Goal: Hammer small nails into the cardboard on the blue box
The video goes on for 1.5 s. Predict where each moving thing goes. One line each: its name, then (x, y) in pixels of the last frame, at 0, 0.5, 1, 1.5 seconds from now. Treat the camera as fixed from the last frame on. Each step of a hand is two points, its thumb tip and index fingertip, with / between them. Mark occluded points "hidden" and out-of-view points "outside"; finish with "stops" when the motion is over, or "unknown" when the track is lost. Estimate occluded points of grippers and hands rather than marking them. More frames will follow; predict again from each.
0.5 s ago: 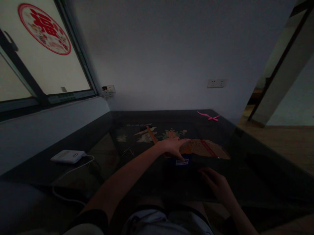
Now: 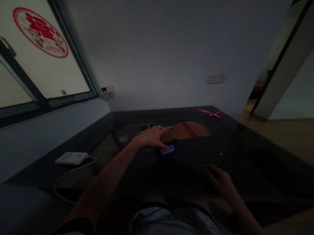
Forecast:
blue box: (166, 150) (128, 140) (127, 139) (128, 138)
flattened brown cardboard with red stripes: (181, 131) (132, 126) stops
left hand: (166, 148)/(172, 127) (132, 134)/(130, 124) (131, 134)/(127, 125) (133, 128)/(127, 123)

